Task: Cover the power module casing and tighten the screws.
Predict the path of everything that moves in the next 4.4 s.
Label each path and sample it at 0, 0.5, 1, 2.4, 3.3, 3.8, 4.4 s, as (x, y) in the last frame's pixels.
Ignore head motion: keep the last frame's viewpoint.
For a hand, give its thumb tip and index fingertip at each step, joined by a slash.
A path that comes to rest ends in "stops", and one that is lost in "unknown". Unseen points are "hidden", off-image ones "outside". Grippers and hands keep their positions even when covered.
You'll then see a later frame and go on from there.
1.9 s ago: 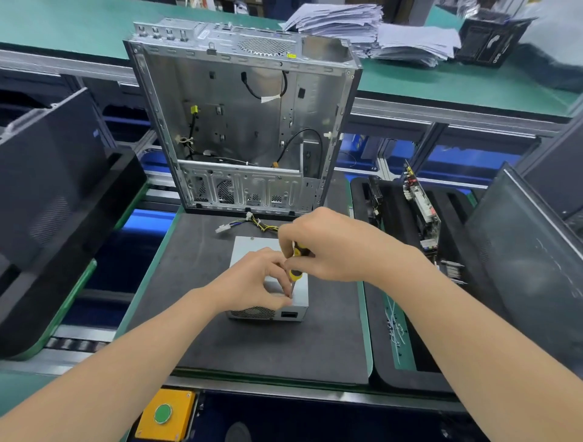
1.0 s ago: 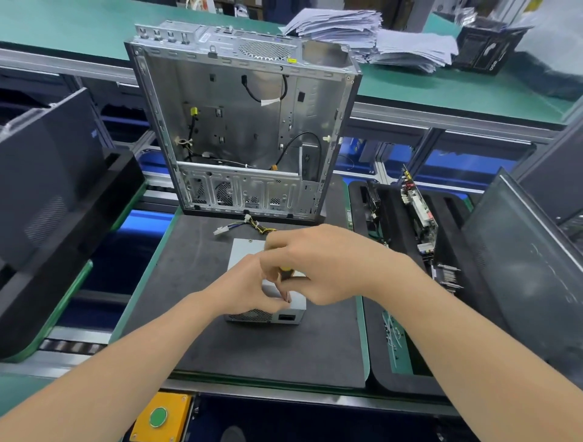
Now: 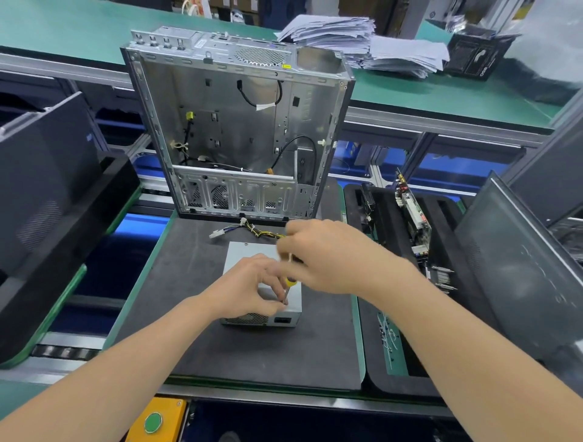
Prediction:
yellow and black screwdriver: (290, 282) (293, 278) (291, 279) (418, 295) (419, 298) (420, 298) (417, 276)
left hand: (282, 306)/(284, 305) (282, 307)/(282, 305) (281, 308)/(284, 306) (392, 286)/(393, 283) (377, 319)/(385, 321) (389, 315)/(395, 316) (395, 258)/(397, 261)
right hand: (277, 265)/(299, 267) (274, 252)/(310, 263) (273, 254)/(310, 262) (418, 314)/(418, 298) (418, 310)/(417, 299) (419, 309)/(419, 299) (426, 287)/(419, 275)

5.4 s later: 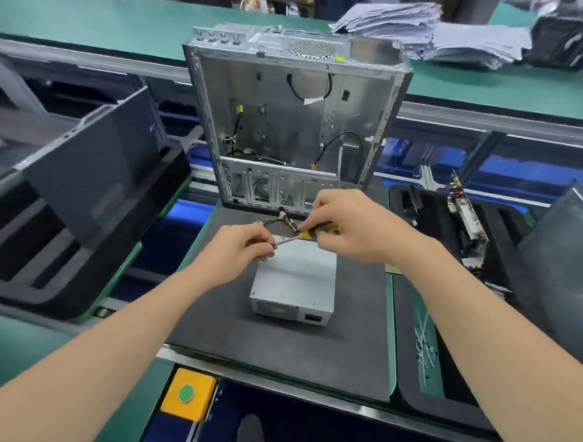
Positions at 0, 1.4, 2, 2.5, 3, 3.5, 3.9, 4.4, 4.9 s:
yellow and black screwdriver: (305, 235) (255, 256) (263, 251) (254, 256) (249, 257) (252, 255) (252, 259) (251, 266) (254, 251)
left hand: (268, 247)/(272, 251) (252, 291)/(258, 288) (252, 288)/(255, 288) (254, 294)/(258, 288) stops
right hand: (320, 232)/(299, 231) (257, 250)/(252, 245) (268, 246)/(263, 242) (257, 252)/(253, 249) (226, 250)/(261, 245) (232, 232)/(270, 236) (222, 234)/(272, 239) (231, 241)/(261, 248) (234, 258)/(255, 252)

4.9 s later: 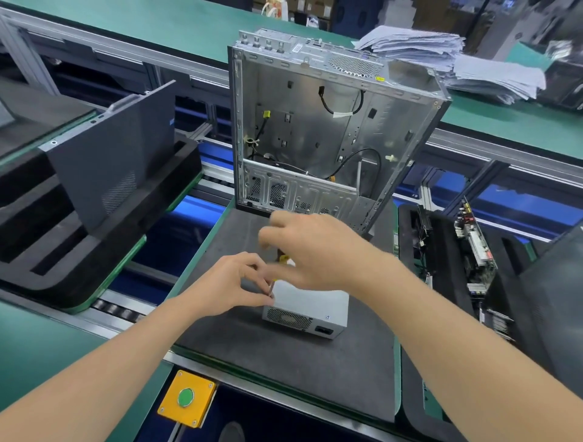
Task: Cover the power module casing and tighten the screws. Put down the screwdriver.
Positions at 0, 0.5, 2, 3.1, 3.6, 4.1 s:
yellow and black screwdriver: (281, 259) (278, 271) (304, 263) (221, 294) (58, 432) (46, 435)
left hand: (274, 303)/(272, 298) (274, 303)/(274, 299) (281, 289)/(280, 282) (219, 277)/(224, 282) outside/(61, 424) outside/(46, 430)
right hand: (262, 264)/(282, 260) (273, 272)/(275, 274) (300, 258)/(305, 255) (212, 297)/(223, 284) outside/(55, 438) outside/(56, 437)

